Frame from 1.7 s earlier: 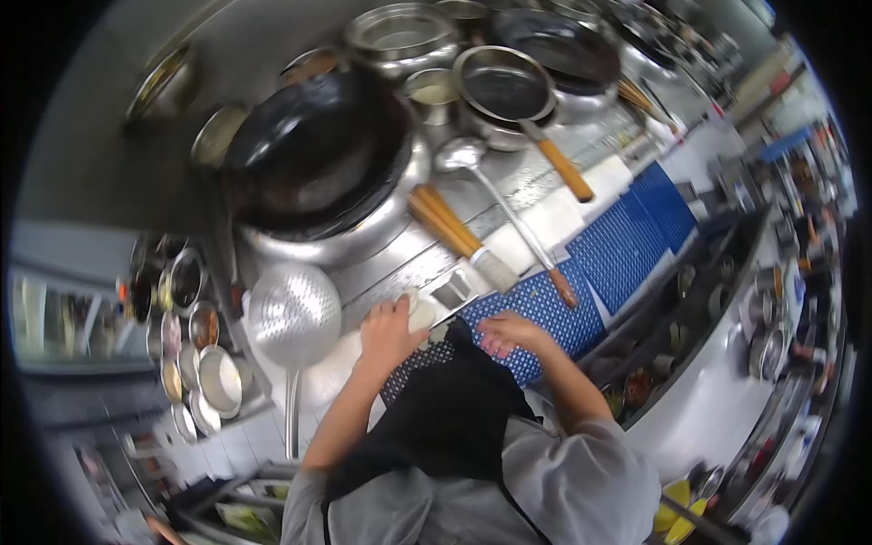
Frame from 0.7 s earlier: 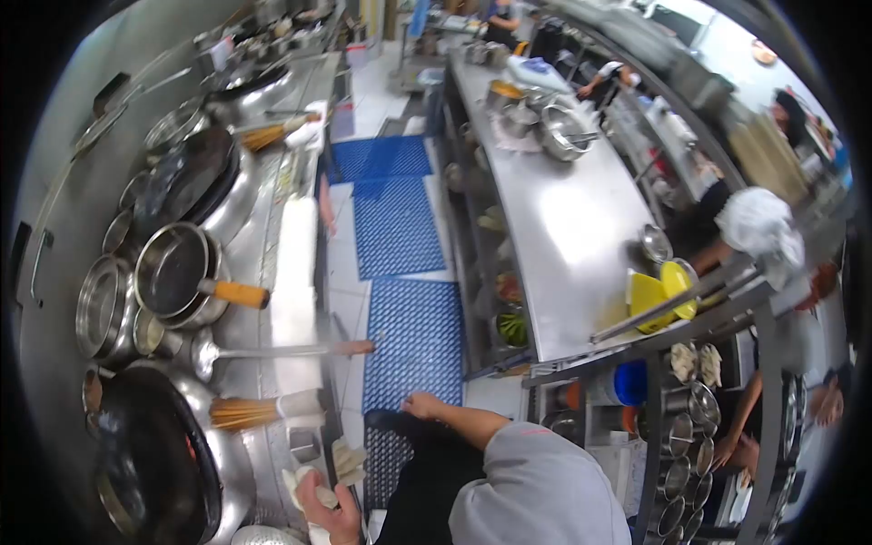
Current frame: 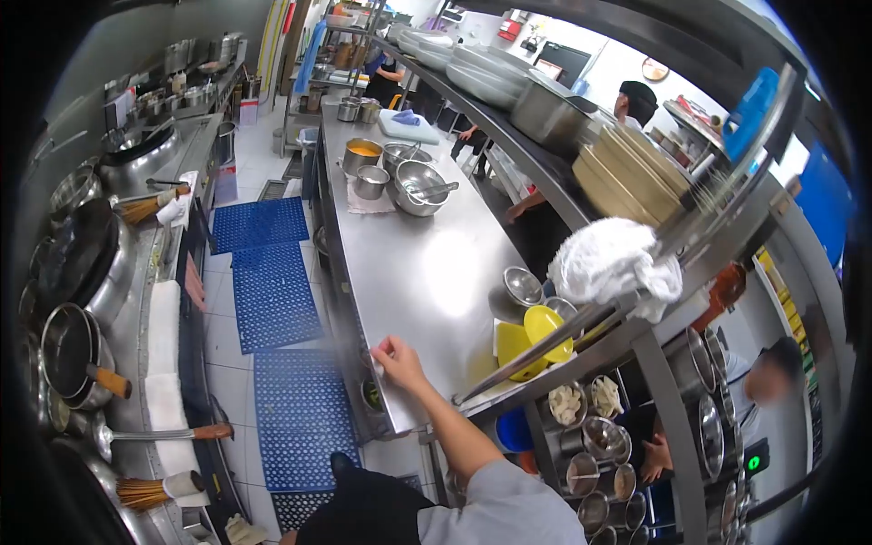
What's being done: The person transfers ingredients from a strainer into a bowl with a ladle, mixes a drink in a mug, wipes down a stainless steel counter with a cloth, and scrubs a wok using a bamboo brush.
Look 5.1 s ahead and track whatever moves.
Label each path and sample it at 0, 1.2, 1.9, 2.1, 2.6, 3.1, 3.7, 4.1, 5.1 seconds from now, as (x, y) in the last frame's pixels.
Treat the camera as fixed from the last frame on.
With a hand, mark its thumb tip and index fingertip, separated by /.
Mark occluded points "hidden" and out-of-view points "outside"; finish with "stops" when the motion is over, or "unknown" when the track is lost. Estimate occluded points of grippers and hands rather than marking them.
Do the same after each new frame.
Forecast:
left hand: (305, 533)/(298, 525) (319, 406)/(319, 404) (342, 409)/(344, 409) (347, 401)/(349, 396) (291, 487)/(287, 488) outside outside outside outside
right hand: (374, 347)/(383, 354) (386, 293)/(390, 302) (388, 297)/(391, 304) (387, 290)/(390, 300) (382, 295)/(390, 297) (280, 449)/(301, 444) (247, 477)/(251, 474) (275, 535)/(276, 531) outside

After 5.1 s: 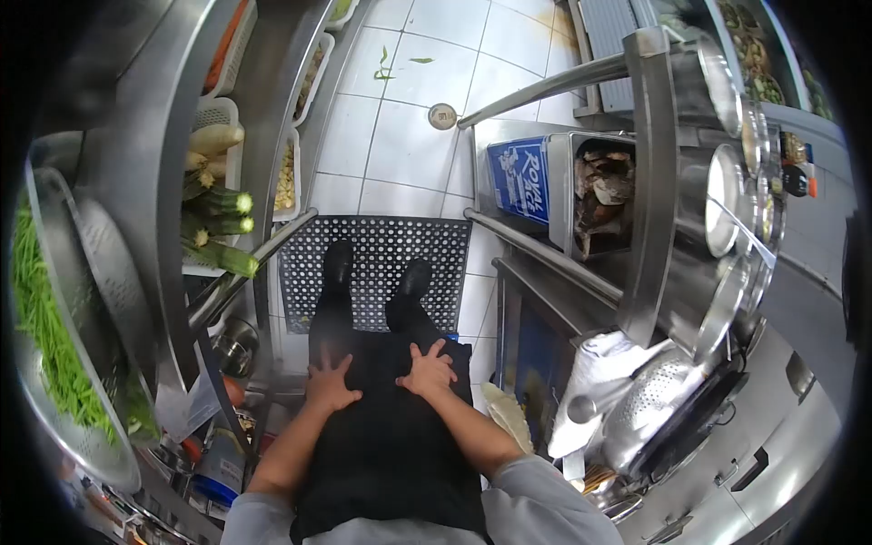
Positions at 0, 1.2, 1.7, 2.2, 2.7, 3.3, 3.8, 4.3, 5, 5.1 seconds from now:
left hand: (359, 397)/(348, 357) (312, 394)/(304, 367) (275, 351)/(277, 347) (294, 334)/(302, 327) (478, 471)/(485, 459) (635, 501)/(650, 499) (646, 491)/(657, 487) (475, 503)/(474, 498) (410, 444)/(402, 434) (401, 460)/(395, 449)
right hand: (399, 383)/(416, 344) (441, 391)/(447, 389) (449, 371)/(455, 358) (427, 424)/(430, 419) (438, 440)/(441, 433) (384, 464)/(384, 461) (393, 478)/(388, 471) (370, 487)/(365, 480) outside outside

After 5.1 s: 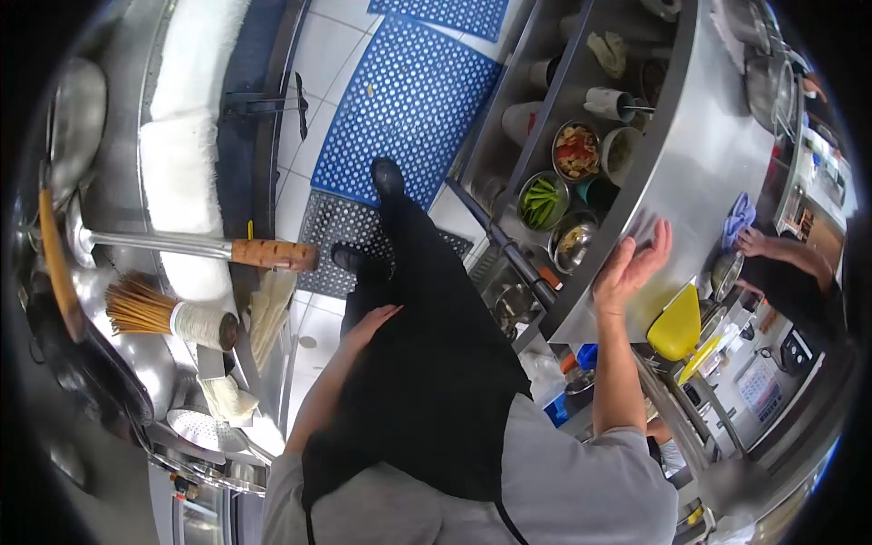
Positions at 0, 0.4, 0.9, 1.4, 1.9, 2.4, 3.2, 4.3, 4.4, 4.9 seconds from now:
left hand: (397, 322)/(401, 310) (391, 332)/(394, 327) (357, 356)/(354, 354) (357, 372)/(356, 356) (360, 360)/(358, 346) (344, 354)/(343, 340) (356, 325)/(359, 302) (336, 419)/(336, 400) (346, 450)/(353, 434) (349, 486)/(352, 477)
right hand: (631, 239)/(660, 222) (625, 235)/(660, 220) (624, 243)/(662, 231) (625, 241)/(659, 227) (625, 242)/(655, 227) (626, 239)/(653, 221) (626, 237)/(650, 217) (520, 347)/(570, 345) (520, 343)/(570, 344) unknown

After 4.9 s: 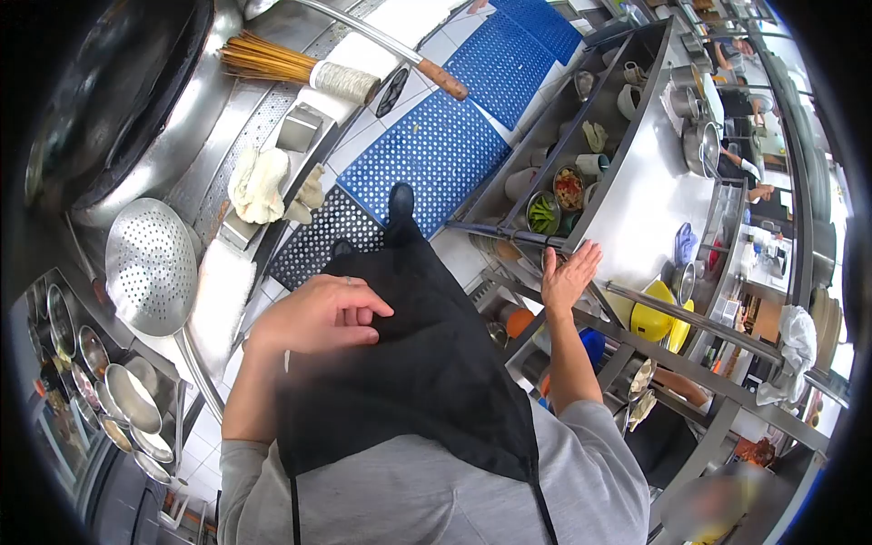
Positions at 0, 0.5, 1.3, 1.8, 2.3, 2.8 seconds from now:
left hand: (370, 337)/(386, 316) (352, 316)/(370, 304) (366, 329)/(358, 323) (388, 294)/(388, 287) (415, 225)/(413, 239) (365, 212)/(359, 217)

